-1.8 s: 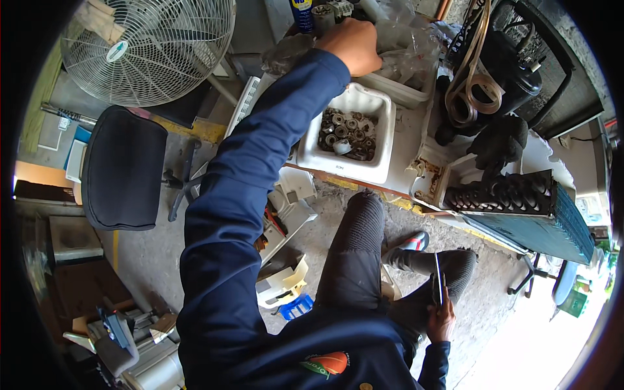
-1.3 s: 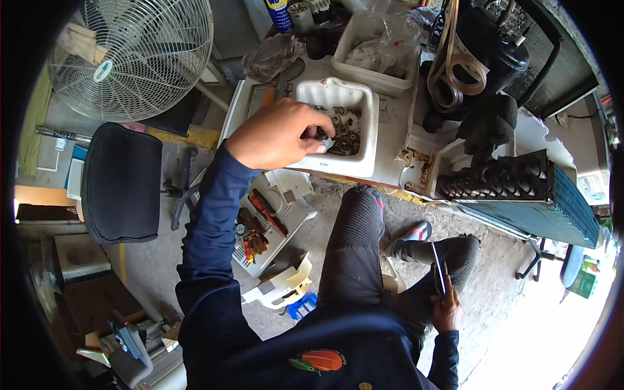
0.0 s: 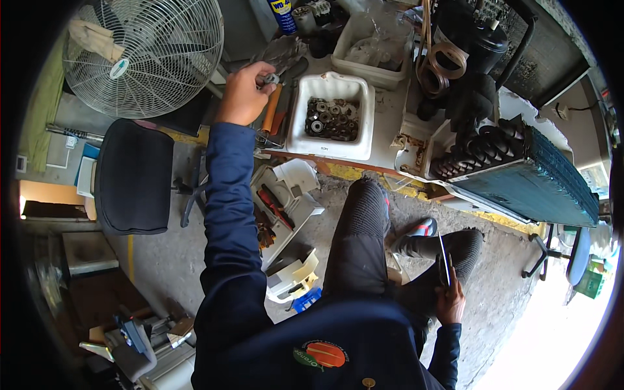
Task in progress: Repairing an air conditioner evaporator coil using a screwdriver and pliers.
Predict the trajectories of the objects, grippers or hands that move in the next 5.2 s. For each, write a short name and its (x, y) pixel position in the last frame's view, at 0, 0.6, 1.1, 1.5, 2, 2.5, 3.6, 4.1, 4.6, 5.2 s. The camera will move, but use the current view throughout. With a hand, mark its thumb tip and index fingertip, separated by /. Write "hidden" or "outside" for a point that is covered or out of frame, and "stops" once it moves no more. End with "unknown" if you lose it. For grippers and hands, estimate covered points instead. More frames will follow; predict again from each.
left hand: (266, 89)/(270, 72) (304, 71)/(317, 60) (316, 120)/(325, 115) (313, 114)/(320, 108) (305, 105)/(312, 100) (290, 96)/(300, 92) (301, 113)/(304, 110) (300, 115)/(301, 111) (296, 101)/(297, 101) (312, 97)/(315, 91)

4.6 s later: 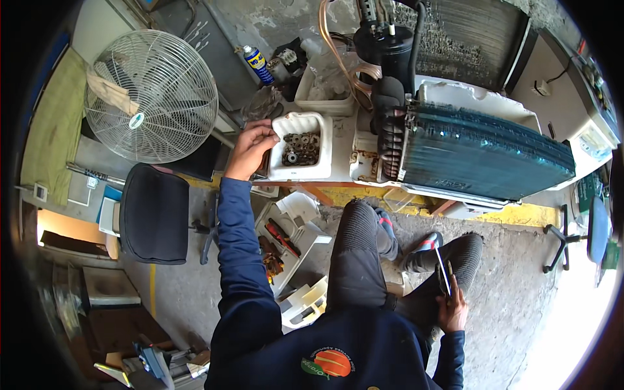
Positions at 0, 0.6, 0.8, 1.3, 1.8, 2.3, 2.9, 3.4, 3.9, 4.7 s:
small metal screw: hidden (281, 127) (277, 125) (284, 134) (285, 140) (255, 154) (280, 149) (283, 147) (286, 146) (260, 192)
left hand: (275, 139)/(277, 140) (286, 134)/(289, 129) (276, 125)/(280, 118) (276, 134)/(282, 133) (278, 141)/(283, 137) (252, 156)/(251, 145) (274, 154)/(277, 148) (282, 148)/(288, 143) (280, 149)/(283, 146) (254, 195)/(255, 187)

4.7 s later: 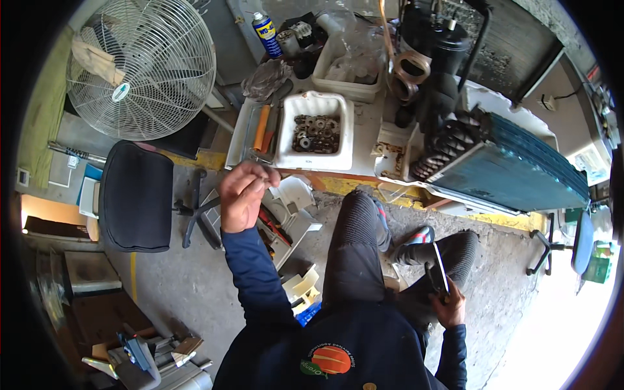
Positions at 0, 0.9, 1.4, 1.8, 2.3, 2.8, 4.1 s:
yellow and black screwdriver: (440, 270) (361, 287) (371, 252) (375, 271) (353, 258) (249, 142) (263, 141)
yellow-handled pliers: hidden (347, 294) (347, 294) (347, 294) (347, 294) (346, 294) (337, 204)
small metal screw: (267, 180) (301, 213) (320, 230) hidden hidden hidden hidden
left hand: (260, 184)/(262, 175) (278, 241)/(278, 231) (320, 232)/(320, 230) (351, 246)/(349, 243) (298, 248)/(295, 247) (233, 183)/(241, 184) (277, 225)/(289, 221)
right hand: (433, 299)/(445, 278) (370, 295)/(363, 281) (383, 277)/(377, 261) (382, 284)/(374, 266) (397, 260)/(400, 232) (369, 301)/(368, 290) (352, 252)/(355, 218)

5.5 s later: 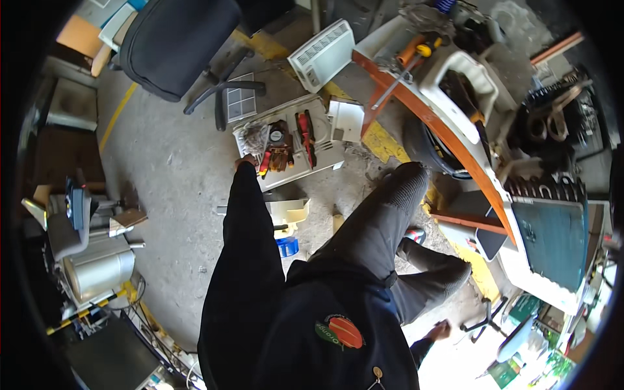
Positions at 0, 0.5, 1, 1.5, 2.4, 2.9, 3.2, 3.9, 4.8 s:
white toothbrush: hidden hidden hidden (395, 227) (482, 290) (485, 275) (486, 276) (472, 273) (463, 269)
left hand: (258, 150)/(255, 156) (259, 157)/(255, 161) (249, 159)/(245, 162) (366, 227)/(365, 225) (465, 264)/(472, 258) (469, 264)/(470, 259) (471, 268)/(469, 268) (474, 265)/(475, 263) (471, 258)/(472, 256)
right hand: (450, 318)/(447, 315) (438, 306)/(436, 303) (431, 310)/(432, 306) (414, 248)/(419, 232) (470, 283)/(472, 281) (471, 273)/(474, 272) (474, 274)/(479, 274) (467, 282)/(459, 281) (459, 282)/(455, 283)

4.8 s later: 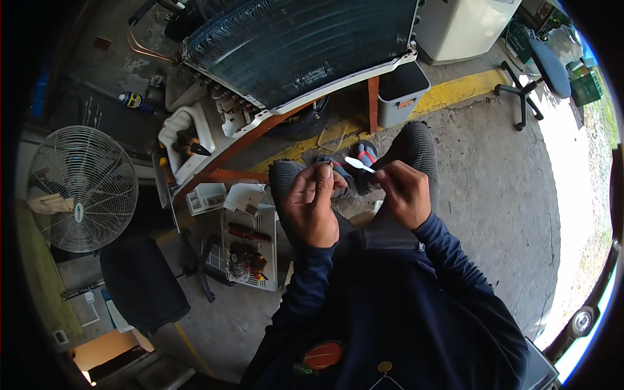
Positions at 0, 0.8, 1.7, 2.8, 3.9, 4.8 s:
white toothbrush: (366, 168) (385, 149) (383, 140) (358, 183) (358, 167) (335, 176)
small metal screw: (330, 164) hidden (344, 171) hidden (317, 163) hidden
left hand: (328, 172)/(331, 167) (338, 180)/(334, 169) (343, 184)/(339, 173) (327, 179)/(322, 169) (316, 171)/(313, 158) (316, 177)/(318, 163)
right hand: (379, 177)/(380, 182) (381, 167)/(375, 176) (353, 168)/(348, 169) (366, 182)/(357, 193) (368, 173)/(368, 188) (353, 172)/(355, 170)

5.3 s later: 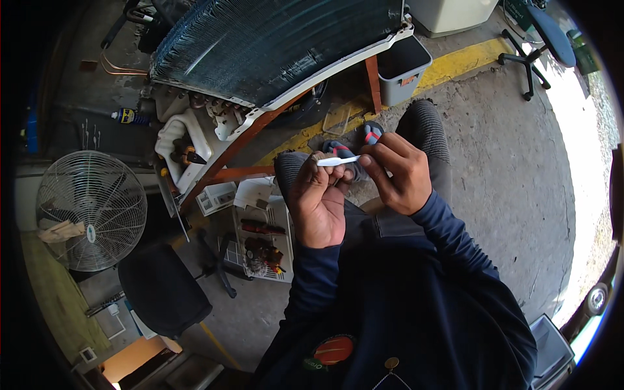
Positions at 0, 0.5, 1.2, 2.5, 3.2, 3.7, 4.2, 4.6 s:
white toothbrush: (346, 160) (374, 142) (372, 146) (372, 152) (357, 162) (359, 156) (363, 166) (365, 152)
small metal screw: hidden (329, 162) hidden (344, 168) (340, 171) (334, 168) stops
left hand: (319, 163)/(324, 159) (330, 171)/(327, 160) (331, 173)/(321, 164) (350, 180)/(335, 160) (351, 180)/(335, 162) (343, 179)/(327, 163) stops
right hand: (370, 159)/(373, 158) (385, 147)/(380, 162) (383, 151)/(373, 167) (377, 143)/(378, 160) (362, 151)/(367, 166) (365, 150)/(375, 164) (370, 153)/(381, 164) (373, 151)/(383, 161)

